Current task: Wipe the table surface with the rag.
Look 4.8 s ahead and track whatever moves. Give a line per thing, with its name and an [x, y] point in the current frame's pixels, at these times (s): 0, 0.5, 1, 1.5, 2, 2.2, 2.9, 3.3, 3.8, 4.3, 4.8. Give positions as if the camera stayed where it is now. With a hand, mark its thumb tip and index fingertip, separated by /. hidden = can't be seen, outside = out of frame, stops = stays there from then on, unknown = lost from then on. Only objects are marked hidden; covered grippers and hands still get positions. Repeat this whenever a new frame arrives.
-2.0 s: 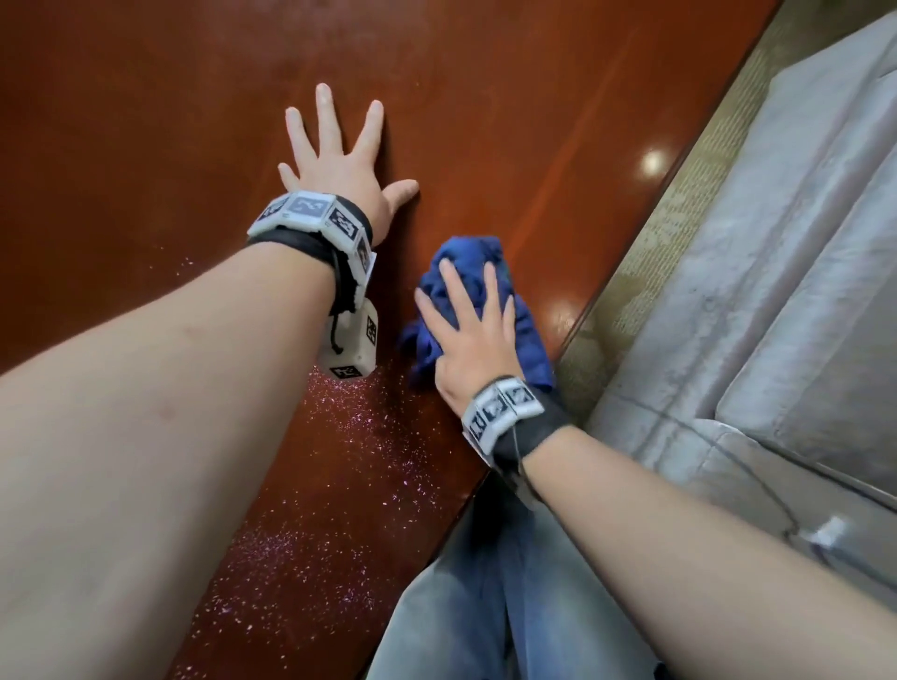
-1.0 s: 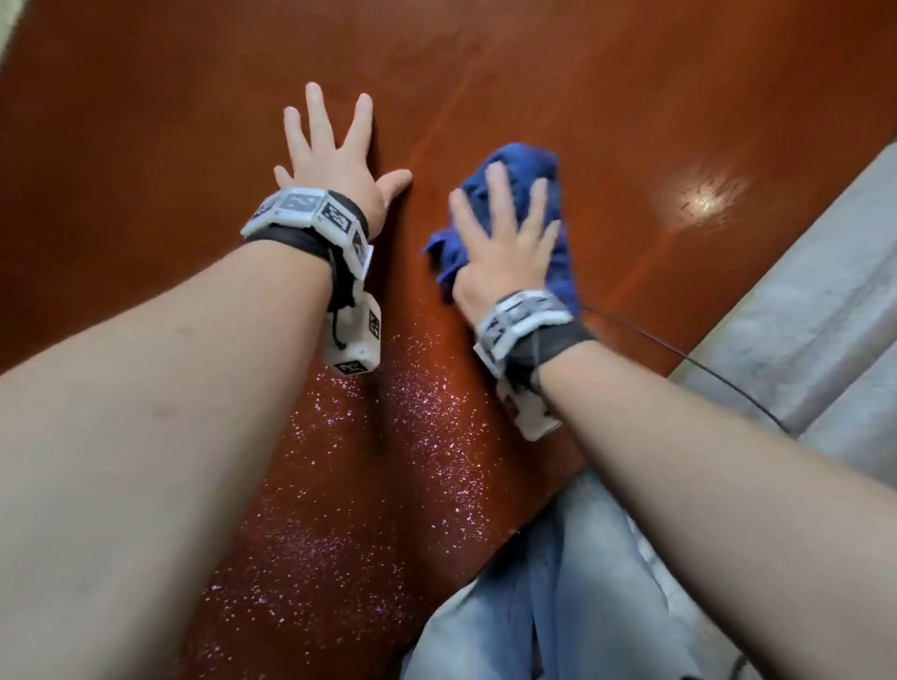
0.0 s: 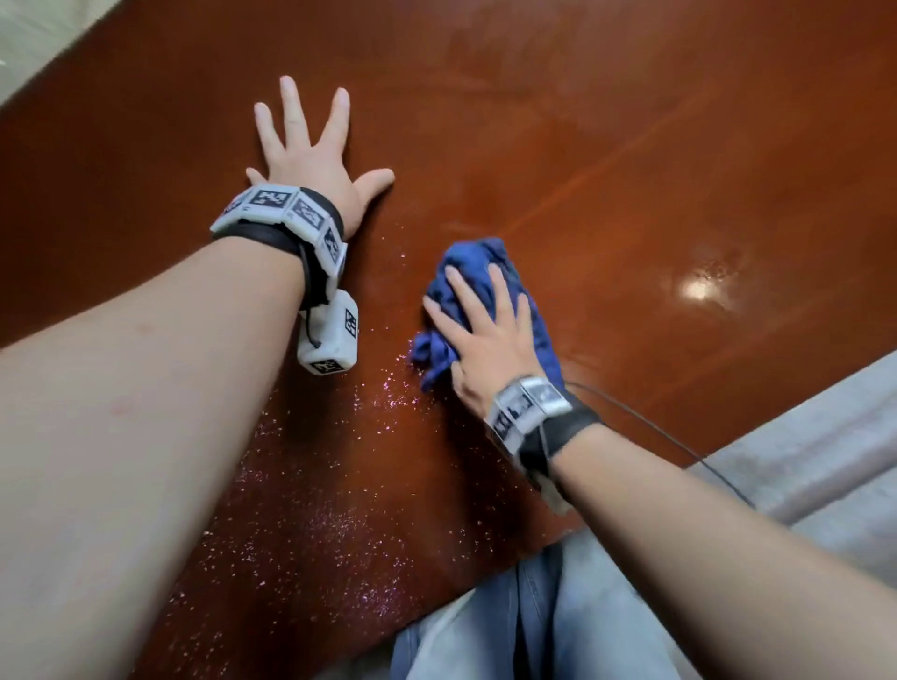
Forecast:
blue rag: [484, 311] [386, 197] [393, 211] [356, 317] [231, 374] [292, 368] [293, 332] [173, 364] [163, 331] [173, 378] [277, 376]
left hand: [388, 176]/[341, 95] [292, 203]/[231, 142] [221, 250]/[154, 201] [143, 292]/[76, 256] [122, 323]/[44, 291] [121, 322]/[37, 288] [121, 320]/[41, 283] [95, 353]/[36, 307] [58, 399]/outside [44, 399]/outside [112, 381]/[47, 339]
right hand: [456, 364]/[428, 299] [363, 259]/[325, 189] [374, 254]/[336, 192] [363, 365]/[313, 323] [221, 421]/[169, 396] [294, 410]/[239, 380] [291, 373]/[237, 318] [167, 403]/[117, 353] [163, 368]/[115, 308] [161, 404]/[134, 360] [269, 402]/[240, 353]

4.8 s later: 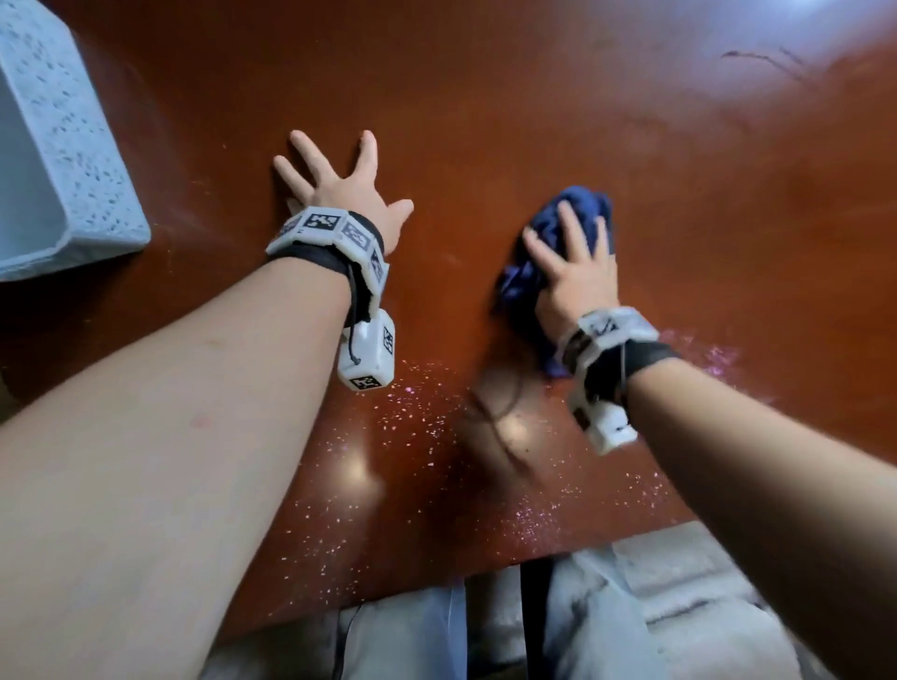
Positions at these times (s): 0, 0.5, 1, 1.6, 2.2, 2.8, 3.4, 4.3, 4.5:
blue rag: [561, 262] [603, 276] [638, 326] [730, 379] [774, 365] [805, 382] [757, 341] [766, 255] [684, 347]
left hand: [406, 200]/[367, 133] [487, 211]/[451, 149] [557, 213]/[521, 154] [647, 223]/[615, 167] [658, 247]/[641, 190] [658, 247]/[641, 192] [649, 254]/[638, 191] [618, 253]/[618, 194] [628, 255]/[620, 194]
right hand: [544, 283]/[522, 230] [585, 312]/[567, 253] [610, 363]/[604, 303] [702, 420]/[697, 357] [752, 398]/[745, 335] [787, 410]/[782, 349] [740, 381]/[723, 316] [717, 281]/[719, 224] [652, 379]/[639, 332]

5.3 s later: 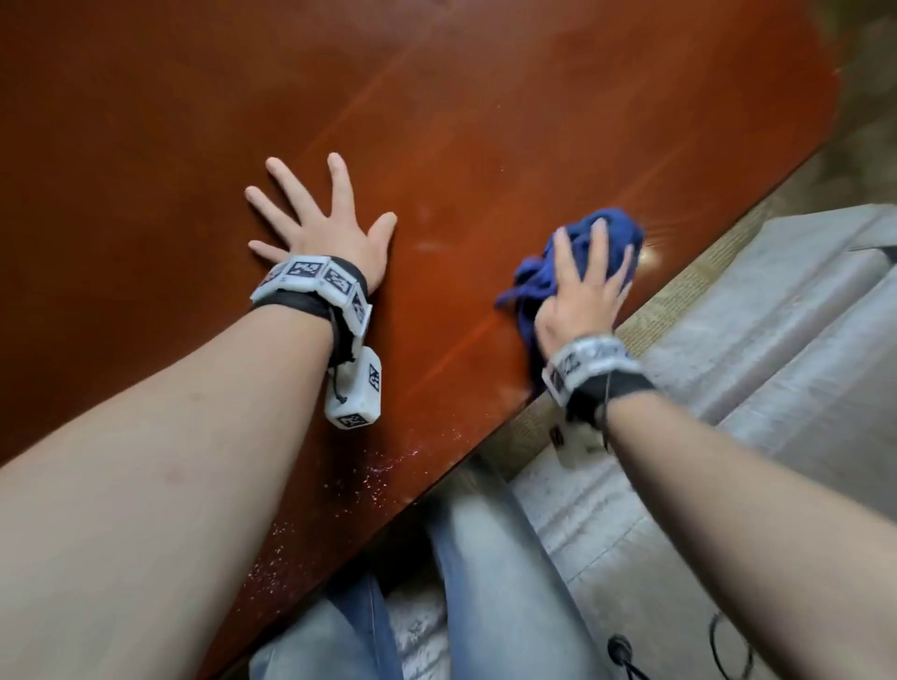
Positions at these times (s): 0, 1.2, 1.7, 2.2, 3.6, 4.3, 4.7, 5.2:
blue rag: [577, 269] [593, 282] [473, 346] [449, 378] [408, 439] [405, 440] [258, 433] [290, 384]
left hand: [389, 213]/[331, 158] [394, 216]/[336, 158] [386, 266]/[345, 199] [366, 312]/[346, 245] [301, 353]/[281, 291] [215, 365]/[204, 302] [188, 366]/[175, 302] [130, 360]/[105, 293]
right hand: [555, 305]/[561, 233] [586, 324]/[566, 253] [459, 396]/[425, 337] [421, 428]/[407, 359] [388, 482]/[372, 414] [380, 475]/[385, 402] [230, 470]/[214, 400] [262, 418]/[260, 343]

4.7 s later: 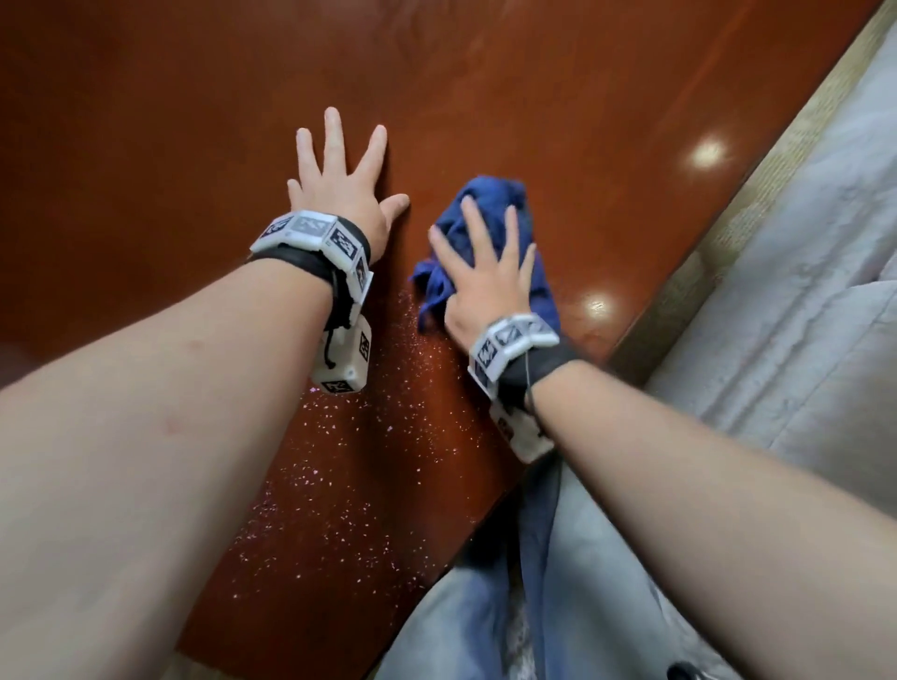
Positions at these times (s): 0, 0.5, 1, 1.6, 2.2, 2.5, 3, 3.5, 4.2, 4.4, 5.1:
blue rag: [485, 250] [510, 185] [525, 181] [514, 174] [462, 172] [370, 299] [346, 265] [452, 232] [543, 313] [592, 298] [617, 280]
left hand: [403, 194]/[379, 126] [348, 200]/[314, 133] [349, 201]/[317, 133] [345, 202]/[317, 135] [257, 204]/[215, 144] [238, 229]/[192, 173] [241, 227]/[195, 171] [309, 230]/[250, 174] [457, 257]/[409, 193] [462, 266]/[420, 203] [463, 262]/[419, 203]
right hand: [462, 298]/[435, 224] [484, 235]/[468, 151] [498, 224]/[489, 142] [485, 218]/[480, 137] [441, 223]/[418, 140] [361, 352]/[316, 291] [340, 320]/[291, 254] [434, 288]/[404, 212] [528, 356]/[497, 290] [586, 347]/[554, 279] [594, 331]/[577, 256]

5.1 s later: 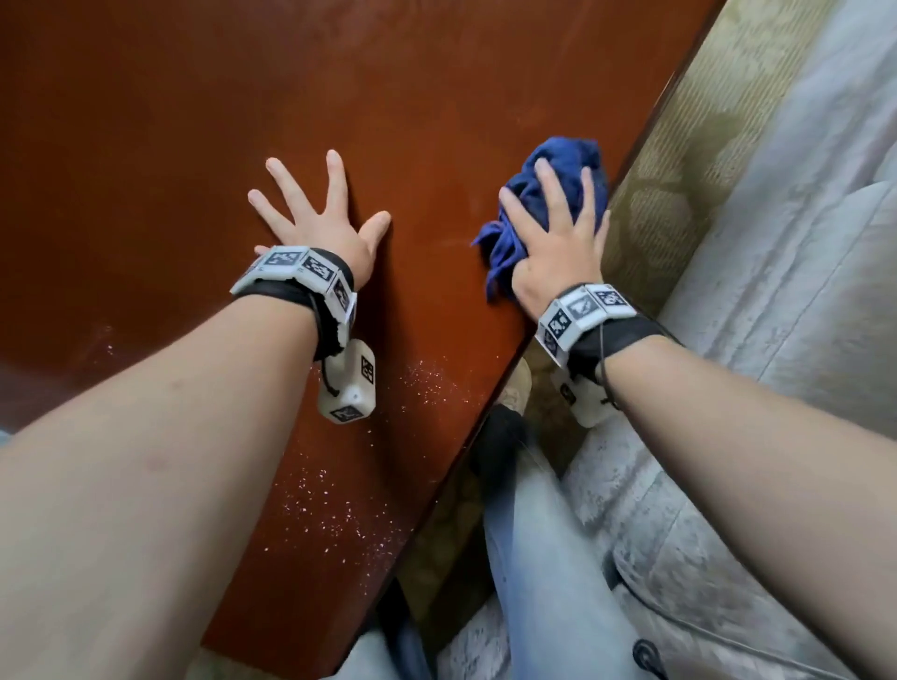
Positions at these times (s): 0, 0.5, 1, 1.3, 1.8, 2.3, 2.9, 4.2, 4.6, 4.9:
blue rag: [548, 208] [462, 362] [479, 322] [444, 390] [452, 362] [466, 316] [424, 311] [336, 371] [280, 300] [344, 387]
left hand: [384, 209]/[330, 152] [370, 280]/[350, 213] [370, 285]/[351, 216] [369, 286]/[351, 217] [370, 286]/[351, 216] [365, 289]/[353, 215] [286, 256]/[252, 182] [200, 265]/[174, 202] [187, 282]/[164, 222] [175, 293]/[154, 233]
right hand: [532, 267]/[503, 188] [435, 403]/[433, 335] [450, 363]/[450, 294] [424, 433]/[415, 360] [389, 389]/[436, 327] [403, 322]/[443, 278] [370, 323]/[400, 274] [305, 393]/[309, 337] [237, 324]/[247, 268] [322, 408]/[325, 353]

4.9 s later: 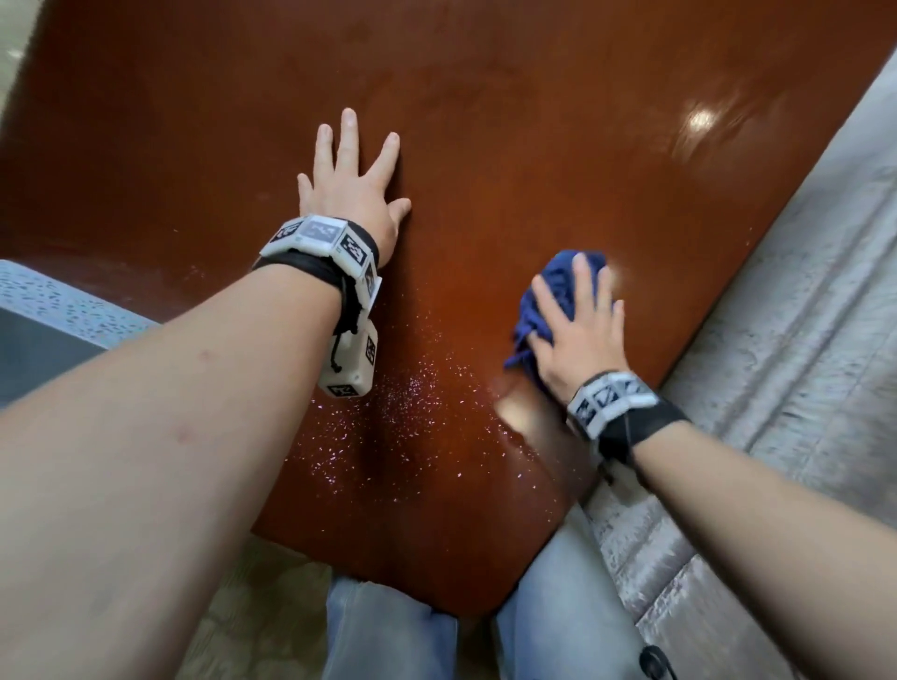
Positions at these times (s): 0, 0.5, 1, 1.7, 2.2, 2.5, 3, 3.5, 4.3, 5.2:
blue rag: [558, 308] [492, 332] [534, 303] [686, 287] [690, 271] [773, 136] [761, 156] [659, 304] [679, 280] [579, 407]
left hand: [402, 198]/[389, 132] [399, 200]/[387, 136] [437, 198]/[388, 126] [581, 181]/[528, 116] [592, 175]/[534, 114] [592, 177]/[535, 113] [590, 179]/[539, 113] [559, 206]/[538, 136] [549, 278]/[545, 217] [540, 306]/[549, 247]
right hand: [530, 331]/[537, 275] [456, 359]/[453, 302] [488, 322]/[494, 263] [655, 301]/[676, 248] [659, 294]/[670, 238] [717, 150]/[755, 93] [723, 170]/[750, 114] [640, 352]/[628, 293] [637, 293]/[653, 244] [548, 425]/[545, 379]

